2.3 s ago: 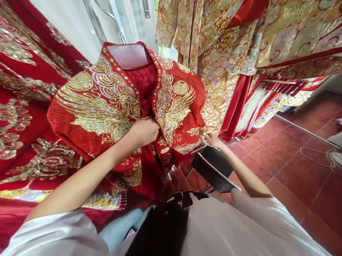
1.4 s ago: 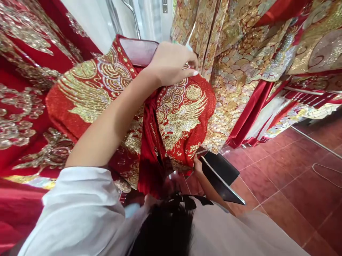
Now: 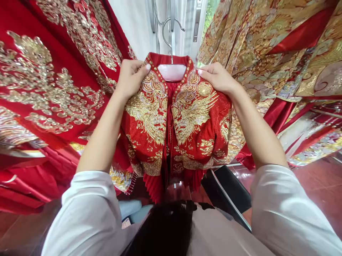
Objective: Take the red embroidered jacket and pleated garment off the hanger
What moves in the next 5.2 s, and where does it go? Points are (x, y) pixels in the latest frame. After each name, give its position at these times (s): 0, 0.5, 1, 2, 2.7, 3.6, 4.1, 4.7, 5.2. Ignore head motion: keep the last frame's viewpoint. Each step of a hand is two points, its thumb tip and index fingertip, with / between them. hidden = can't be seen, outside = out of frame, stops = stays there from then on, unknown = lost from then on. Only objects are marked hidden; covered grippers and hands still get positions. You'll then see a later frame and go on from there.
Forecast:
red jacket with gold embroidery: (172, 119) (170, 121) (173, 118) (174, 115) (174, 120) (172, 118) (173, 119) (173, 117) (173, 112)
left hand: (153, 66)/(142, 79) (143, 99)/(141, 96) (163, 134)/(145, 121) (169, 151)/(169, 150) (158, 87)/(151, 77) unknown
right hand: (193, 74)/(196, 84) (212, 98)/(208, 95) (190, 128)/(199, 116) (169, 134)/(176, 128) (195, 88)/(197, 74) (218, 77)/(211, 94) (178, 144)/(185, 134) (178, 143)/(172, 139) (188, 172)/(190, 170)

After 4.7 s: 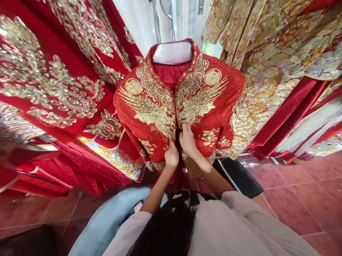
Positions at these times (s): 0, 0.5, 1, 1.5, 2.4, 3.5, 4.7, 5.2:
left hand: (174, 148)/(173, 141) (163, 165)/(164, 166) (172, 163)/(170, 164) (181, 164)/(179, 162) (183, 162)/(177, 157) (182, 163)/(178, 161) (179, 156)/(181, 153) (180, 158)/(180, 159)
right hand: (183, 134)/(178, 130) (194, 162)/(197, 160) (190, 164)/(192, 162) (184, 165)/(188, 163) unknown

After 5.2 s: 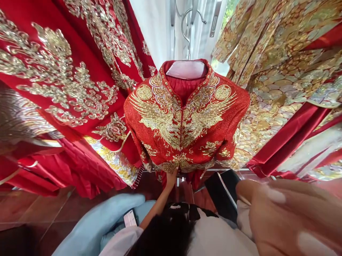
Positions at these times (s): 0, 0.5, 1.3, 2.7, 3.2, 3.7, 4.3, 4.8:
red jacket with gold embroidery: (183, 121) (185, 122) (186, 123) (217, 139) (225, 166) (240, 215) (225, 205) (225, 205)
red pleated garment: (184, 89) (184, 89) (184, 89) (184, 89) (177, 140) (176, 131) (179, 131) (181, 132)
left hand: (179, 167)/(180, 168) (183, 178)/(180, 181) (145, 102)/(138, 91) (136, 103)/(138, 104) (134, 122)/(131, 120) (144, 127)/(131, 118) (175, 138)/(176, 137) (182, 158)/(181, 158)

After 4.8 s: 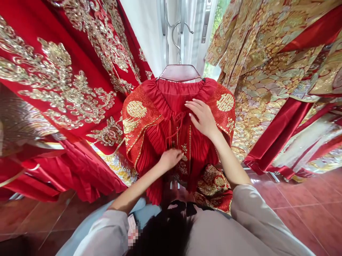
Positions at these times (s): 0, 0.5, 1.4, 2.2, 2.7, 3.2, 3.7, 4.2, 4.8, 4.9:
red pleated garment: (177, 132) (180, 134) (178, 133) (176, 136) (175, 135) (178, 135) (179, 133) (175, 139) (174, 159) (173, 158)
left hand: (180, 156)/(178, 157) (172, 138)/(174, 136) (171, 134)/(176, 133) (168, 136)/(176, 136) (165, 134)/(172, 134) (164, 104)/(149, 96) (129, 88)/(129, 94) (125, 107)/(122, 106) (139, 136)/(136, 137) (140, 138)/(139, 141)
right hand: (192, 115)/(185, 107) (193, 128)/(185, 127) (178, 135)/(176, 137) (180, 138)/(178, 141) (180, 154)/(182, 160) (205, 111)/(216, 105) (219, 102)/(219, 102) (235, 101)/(233, 100) (216, 124)/(218, 123) (228, 111)/(223, 117)

